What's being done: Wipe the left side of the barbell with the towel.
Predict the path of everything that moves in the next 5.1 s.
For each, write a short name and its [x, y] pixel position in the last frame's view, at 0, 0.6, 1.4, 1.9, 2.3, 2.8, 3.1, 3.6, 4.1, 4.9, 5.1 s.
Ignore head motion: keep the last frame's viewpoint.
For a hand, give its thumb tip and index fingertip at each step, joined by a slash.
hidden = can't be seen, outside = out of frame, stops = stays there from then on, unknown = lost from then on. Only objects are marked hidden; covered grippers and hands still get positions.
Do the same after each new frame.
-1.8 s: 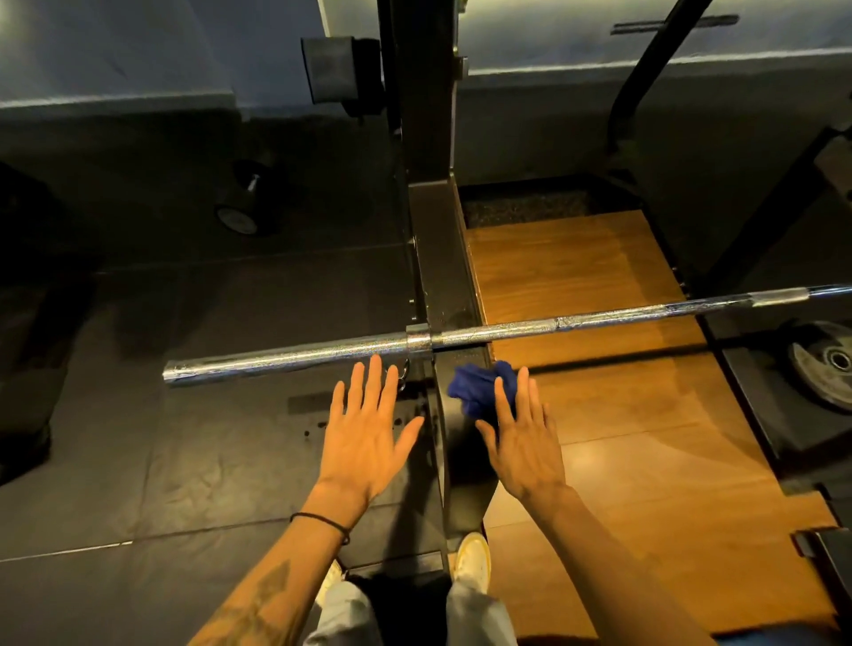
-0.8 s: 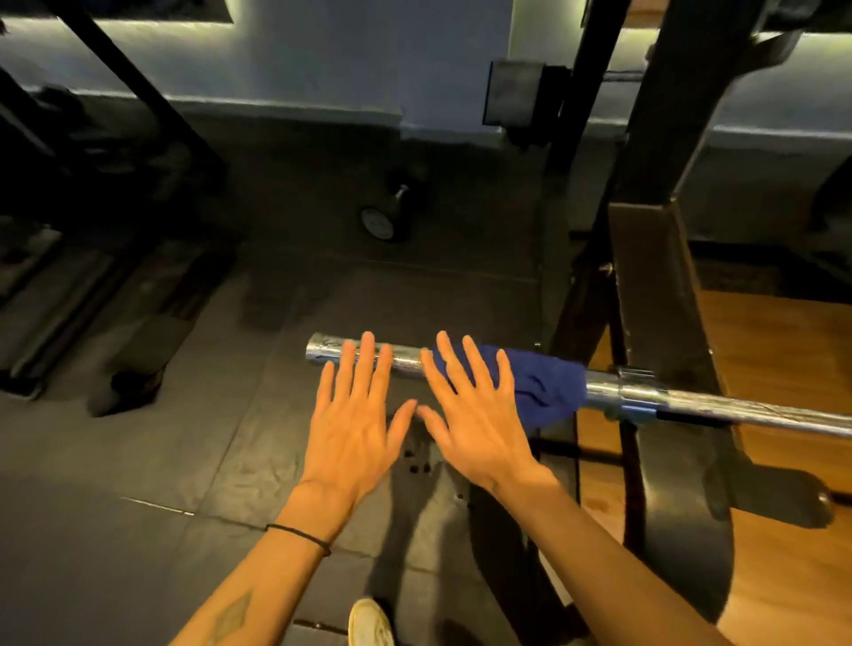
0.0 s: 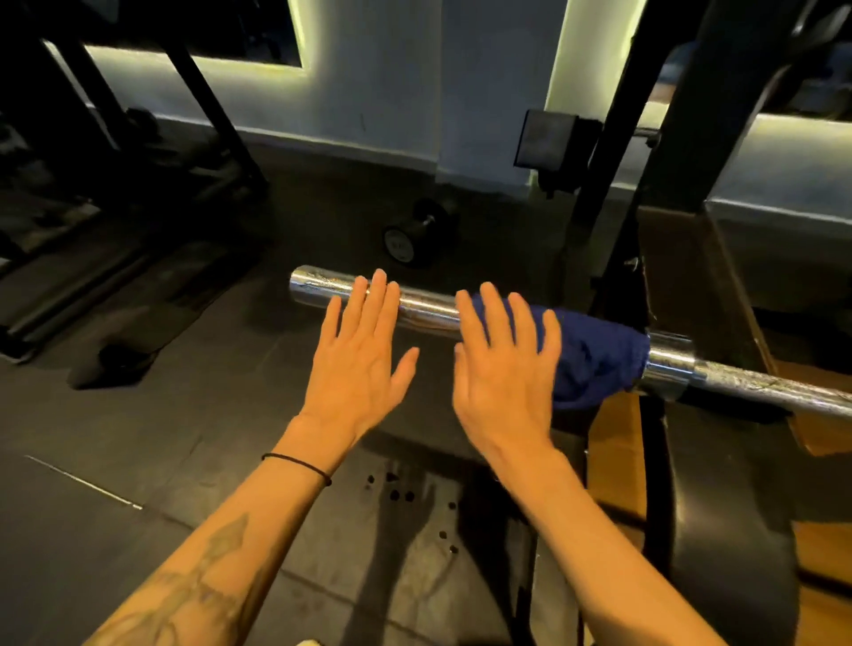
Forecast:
blue towel: [566, 353] [454, 319] [486, 338] [513, 336] [415, 307] [385, 300] [463, 320] [466, 319] [422, 308] [386, 301] [342, 291]
left hand: [411, 346]/[386, 285] [371, 359]/[358, 287] [366, 363]/[355, 288] [324, 322]/[297, 270] [318, 336]/[298, 273] [305, 346]/[296, 274] [303, 346]/[294, 276] [302, 343]/[297, 272] [297, 336]/[295, 268] [276, 369]/[245, 310] [274, 375]/[245, 316]
right hand: [467, 349]/[476, 294] [388, 348]/[372, 285] [448, 344]/[458, 274] [466, 331]/[479, 275] [373, 319]/[371, 255] [340, 318]/[332, 256] [404, 320]/[405, 261] [412, 334]/[409, 271] [374, 313]/[377, 258] [329, 288]/[332, 237] [292, 277]/[291, 233]

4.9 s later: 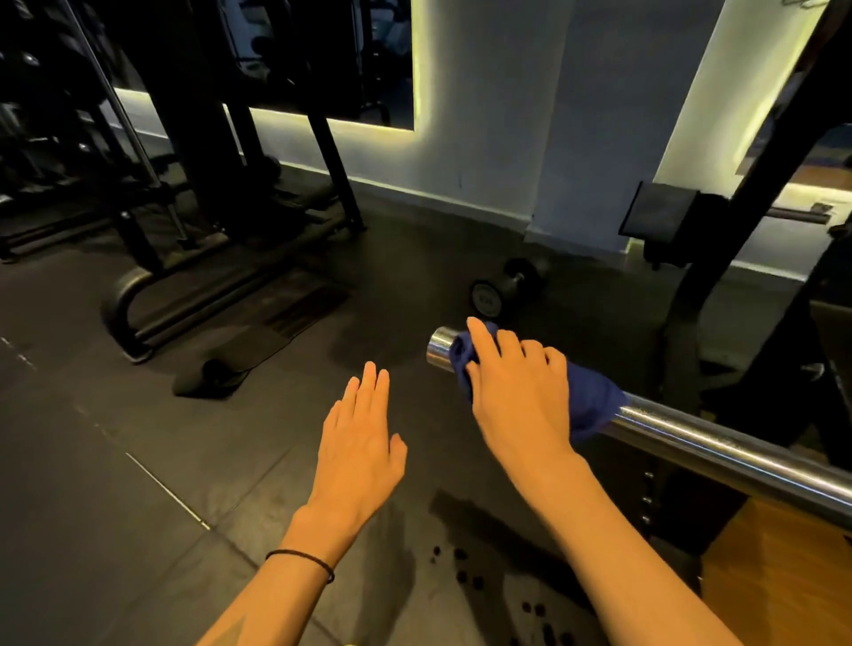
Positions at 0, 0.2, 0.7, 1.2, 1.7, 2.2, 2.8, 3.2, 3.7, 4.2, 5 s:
blue towel: [537, 382] [482, 361] [483, 364] [497, 368] [536, 383] [579, 406] [658, 443] [643, 431] [620, 422] [626, 422] [745, 472]
left hand: [399, 431]/[379, 365] [396, 438]/[378, 371] [430, 403]/[408, 347] [439, 401]/[422, 332] [453, 397]/[424, 337] [444, 408]/[419, 348] [516, 396]/[492, 338] [517, 405]/[494, 340] [530, 411]/[498, 338] [533, 408]/[500, 337] [496, 428]/[493, 343]
right hand: [475, 358]/[485, 305] [434, 340]/[439, 294] [431, 366]/[426, 307] [442, 383]/[442, 310] [476, 364]/[490, 312] [518, 414]/[517, 341] [582, 434]/[591, 361] [571, 421]/[591, 356] [557, 414]/[571, 351] [552, 396]/[564, 339] [659, 430]/[691, 385]

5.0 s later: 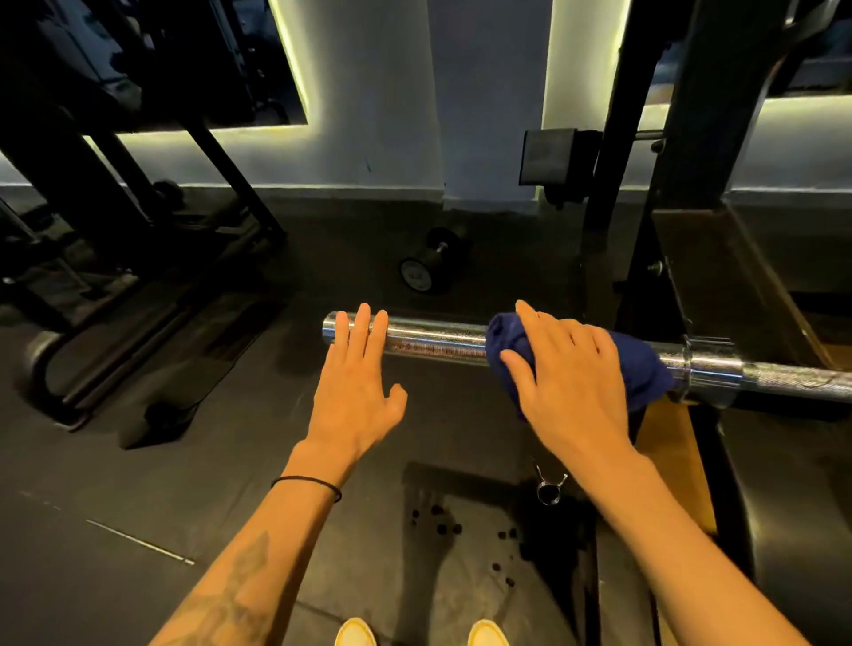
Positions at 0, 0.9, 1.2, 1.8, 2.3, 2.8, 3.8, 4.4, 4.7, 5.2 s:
blue towel: [580, 364] [508, 351] [603, 372] [590, 370] [595, 366] [610, 364] [592, 361] [556, 361] [569, 362] [561, 370]
left hand: [398, 387]/[376, 315] [418, 362]/[379, 311] [420, 368]/[378, 312] [416, 374]/[375, 313] [409, 381]/[373, 316] [489, 382]/[473, 311] [481, 391]/[470, 312] [482, 388]/[468, 315] [493, 383]/[468, 315] [499, 389]/[468, 321]
right hand: [514, 350]/[533, 306] [441, 338]/[453, 297] [543, 346]/[566, 309] [523, 335]/[551, 305] [537, 335]/[567, 302] [567, 344]/[594, 308] [533, 336]/[549, 304] [511, 365]/[513, 317] [521, 342]/[537, 309] [517, 363]/[522, 312]

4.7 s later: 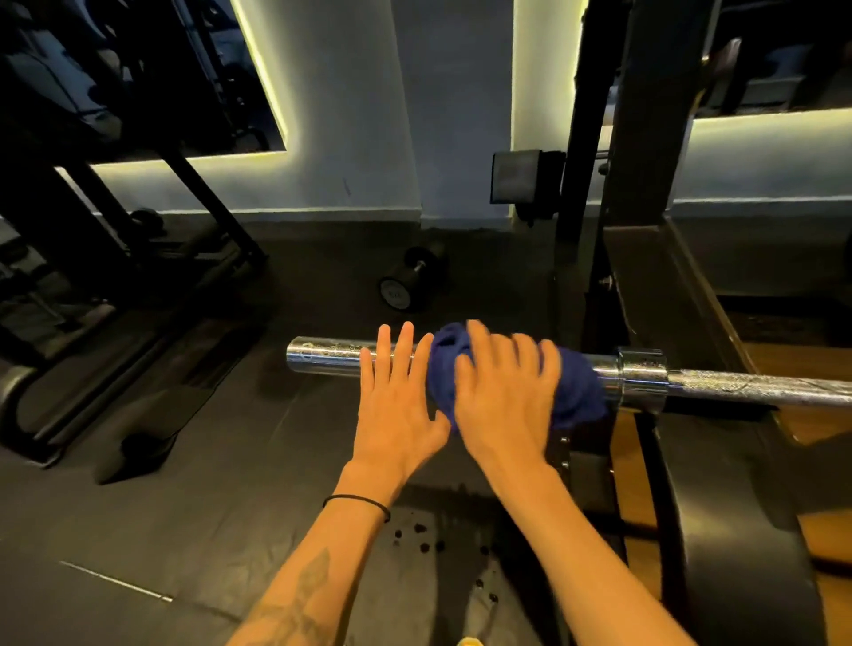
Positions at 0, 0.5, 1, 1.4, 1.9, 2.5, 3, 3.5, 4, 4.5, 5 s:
blue towel: [518, 377] [510, 385] [517, 385] [518, 382] [520, 378] [522, 383] [512, 383] [553, 394] [626, 390] [659, 390] [682, 397]
left hand: [451, 399]/[425, 335] [456, 405]/[426, 341] [457, 395]/[428, 333] [455, 398]/[426, 336] [457, 400]/[426, 338] [457, 394]/[427, 337] [458, 407]/[425, 341] [457, 404]/[424, 337] [463, 394]/[425, 340] [463, 397]/[426, 340] [619, 380]/[591, 332]
right hand: [472, 359]/[488, 327] [469, 380]/[473, 331] [482, 390]/[490, 337] [480, 390]/[497, 335] [506, 395]/[519, 340] [454, 377]/[471, 341] [465, 403]/[459, 352] [611, 393]/[599, 351] [563, 375]/[577, 341] [708, 368]/[694, 358] [667, 381]/[651, 360]

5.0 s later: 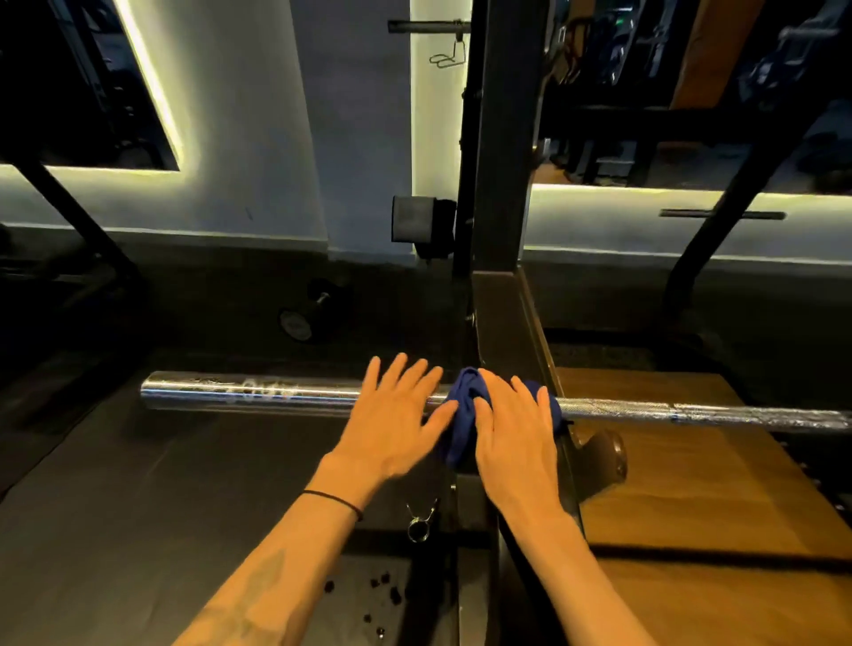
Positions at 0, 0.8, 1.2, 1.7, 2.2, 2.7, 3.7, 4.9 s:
blue towel: [498, 413] [544, 405] [561, 397] [572, 403] [593, 409] [673, 401] [739, 414] [652, 417]
left hand: [449, 401]/[437, 361] [483, 391]/[456, 359] [486, 383]/[454, 363] [488, 389]/[452, 363] [515, 392]/[499, 377] [518, 402]/[497, 388] [520, 408]/[496, 395] [516, 409]/[494, 394]
right hand: [484, 400]/[481, 383] [515, 406]/[493, 383] [519, 413]/[497, 382] [531, 421]/[508, 386] [560, 421]/[537, 387] [628, 420]/[620, 383] [689, 426]/[675, 394] [611, 434]/[595, 392]

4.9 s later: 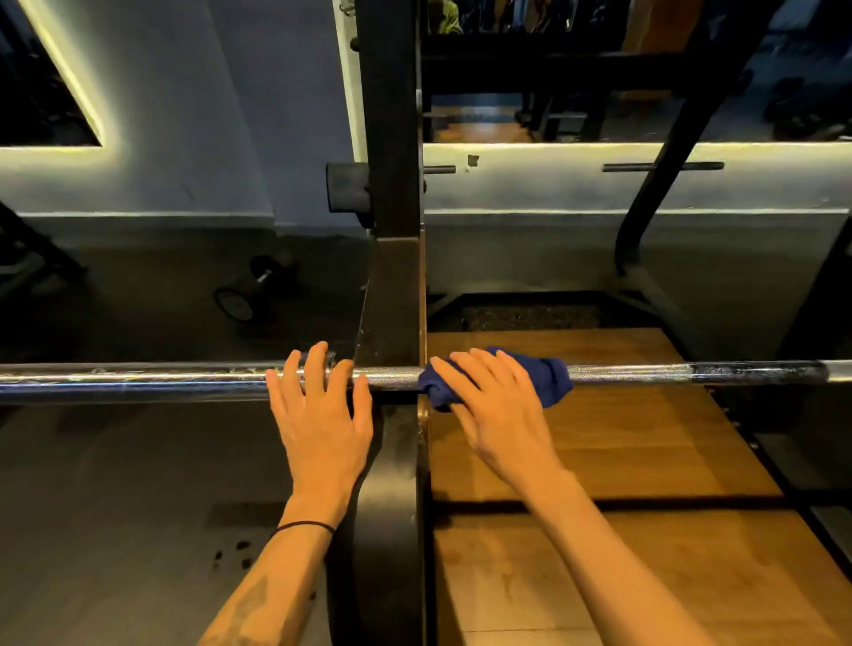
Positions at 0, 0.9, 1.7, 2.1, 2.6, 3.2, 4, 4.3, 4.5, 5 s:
blue towel: [497, 378] [501, 380] [487, 378] [437, 379] [431, 377] [417, 379] [350, 371] [336, 377] [339, 383] [299, 374]
left hand: [356, 380]/[343, 366] [352, 380]/[342, 365] [351, 380]/[345, 366] [347, 383]/[340, 356] [256, 369]/[253, 354] [253, 379]/[250, 357] [247, 381]/[248, 355] [240, 389]/[244, 355] [181, 365]/[188, 358] [172, 370]/[181, 359]
right hand: [456, 397]/[444, 357] [464, 392]/[457, 357] [451, 394]/[435, 354] [412, 386]/[393, 361] [339, 399]/[346, 363] [354, 370]/[360, 352] [306, 358]/[310, 336] [289, 349]/[303, 334] [287, 403]/[285, 369] [258, 351]/[278, 348]

